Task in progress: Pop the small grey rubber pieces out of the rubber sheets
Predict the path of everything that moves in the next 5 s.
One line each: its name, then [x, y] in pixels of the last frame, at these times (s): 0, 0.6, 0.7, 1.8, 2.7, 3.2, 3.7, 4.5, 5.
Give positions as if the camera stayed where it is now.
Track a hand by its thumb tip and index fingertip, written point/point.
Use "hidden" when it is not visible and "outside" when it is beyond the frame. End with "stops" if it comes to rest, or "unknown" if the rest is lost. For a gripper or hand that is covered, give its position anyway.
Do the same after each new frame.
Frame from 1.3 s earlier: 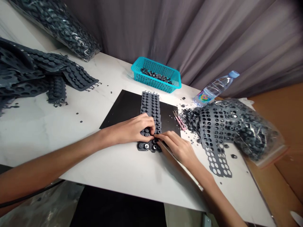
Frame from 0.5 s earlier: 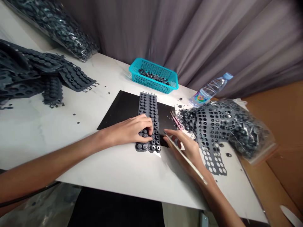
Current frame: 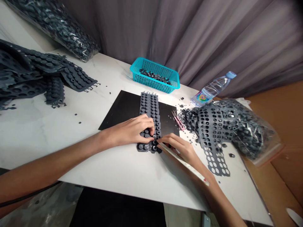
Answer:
thin white stick tool: [185, 164] [180, 167] [179, 168] [184, 162] [180, 167] [183, 165] [182, 164] [185, 149] [193, 145]
right hand: [163, 145]/[158, 144] [159, 143]/[156, 137] [159, 143]/[156, 136] [161, 144]/[159, 142] [158, 143]/[156, 136] [161, 144]/[159, 142] [160, 142]/[157, 137] [175, 129]/[176, 125] [183, 129]/[185, 121]

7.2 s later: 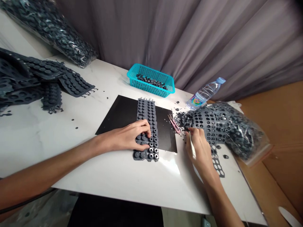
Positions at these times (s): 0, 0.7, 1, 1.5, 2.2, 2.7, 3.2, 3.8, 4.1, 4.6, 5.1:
grey studded rubber sheet: [147, 129] [147, 133] [147, 133] [148, 133] [148, 133] [148, 135] [148, 135] [148, 135] [148, 136] [147, 137] [148, 138]
thin white stick tool: [192, 146] [179, 163] [178, 162] [176, 167] [193, 144] [180, 159] [177, 158] [175, 164] [179, 159] [188, 146] [178, 154]
left hand: [148, 146]/[150, 139] [147, 140]/[148, 137] [149, 141]/[149, 138] [150, 141]/[150, 138] [150, 142]/[150, 140] [149, 139]/[151, 135] [151, 139]/[150, 137] [150, 138]/[151, 137] [150, 140]/[151, 136] [150, 142]/[151, 140] [150, 137]/[151, 134]
right hand: [186, 134]/[187, 129] [157, 147]/[155, 144] [158, 146]/[155, 144] [155, 144]/[154, 138] [188, 129]/[191, 123] [160, 143]/[157, 140] [158, 145]/[155, 143] [156, 143]/[153, 137] [164, 135]/[162, 129] [176, 130]/[179, 122] [159, 140]/[158, 138]

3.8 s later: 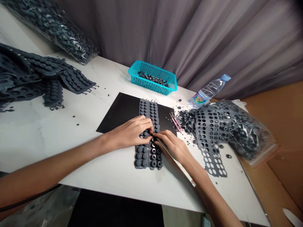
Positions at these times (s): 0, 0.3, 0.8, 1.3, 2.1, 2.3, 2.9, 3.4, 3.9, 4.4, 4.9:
thin white stick tool: [176, 162] [181, 157] [190, 144] [180, 152] [178, 156] [177, 158] [197, 144] [182, 155] [178, 158] [175, 160] [193, 143]
right hand: [157, 141]/[155, 134] [166, 133]/[164, 126] [178, 128]/[181, 120] [161, 138]/[160, 136] [158, 139]/[155, 133] [157, 139]/[156, 133] [181, 126]/[179, 124] [160, 141]/[159, 140] [158, 139]/[155, 133] [160, 136]/[158, 131] [182, 128]/[181, 125]

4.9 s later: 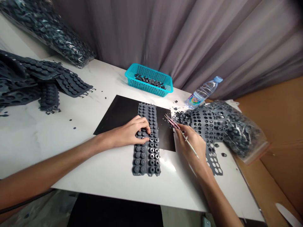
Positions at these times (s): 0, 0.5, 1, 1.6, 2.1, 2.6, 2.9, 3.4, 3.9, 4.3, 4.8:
thin white stick tool: [188, 143] [181, 156] [178, 161] [177, 163] [194, 145] [172, 156] [179, 158] [187, 156] [184, 162] [182, 156] [181, 156]
left hand: [148, 139]/[149, 135] [147, 138]/[155, 133] [147, 139]/[154, 135] [147, 140]/[155, 136] [148, 141]/[154, 137] [148, 140]/[150, 132] [148, 140]/[150, 133] [148, 140]/[151, 133] [148, 140]/[151, 133] [147, 145]/[153, 135] [148, 144]/[154, 134]
right hand: [178, 129]/[177, 126] [159, 143]/[159, 142] [159, 141]/[156, 137] [158, 140]/[157, 136] [188, 128]/[187, 126] [169, 136]/[158, 125] [175, 136]/[166, 125] [183, 134]/[177, 128] [174, 136]/[166, 128] [162, 142]/[160, 141] [161, 142]/[159, 140]

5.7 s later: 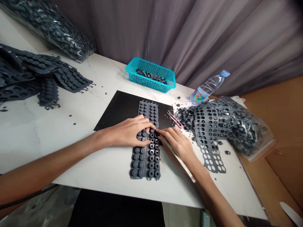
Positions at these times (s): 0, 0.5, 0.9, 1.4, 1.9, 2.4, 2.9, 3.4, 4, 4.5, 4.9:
thin white stick tool: [178, 158] [182, 156] [181, 155] [178, 158] [188, 150] [182, 156] [180, 158] [194, 146] [193, 148] [180, 151] [179, 152]
left hand: [150, 141]/[156, 132] [150, 142]/[155, 131] [150, 141]/[155, 131] [150, 141]/[155, 131] [150, 142]/[156, 132] [149, 142]/[156, 132] [150, 143]/[156, 132] [150, 143]/[156, 132] [151, 137]/[153, 129] [149, 132]/[151, 130] [150, 132]/[152, 130]
right hand: [160, 136]/[157, 130] [162, 138]/[162, 134] [162, 137]/[161, 136] [159, 137]/[158, 132] [171, 130]/[169, 125] [161, 140]/[160, 137] [160, 138]/[158, 133] [181, 125]/[180, 122] [173, 128]/[174, 127] [159, 137]/[158, 136] [159, 138]/[157, 137]

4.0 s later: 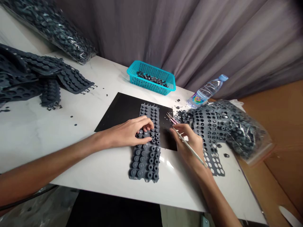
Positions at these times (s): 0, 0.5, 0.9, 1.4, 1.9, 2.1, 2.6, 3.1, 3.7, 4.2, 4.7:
thin white stick tool: [192, 150] [179, 153] [178, 154] [175, 159] [172, 161] [184, 151] [181, 146] [177, 149] [176, 150] [173, 155] [177, 149]
right hand: [172, 130]/[173, 129] [159, 139]/[158, 138] [159, 140]/[157, 139] [157, 139]/[153, 133] [156, 137]/[156, 131] [176, 128]/[175, 123] [165, 131]/[164, 129] [157, 137]/[156, 135] [158, 136]/[158, 134] [156, 135]/[154, 129] [161, 133]/[158, 126]

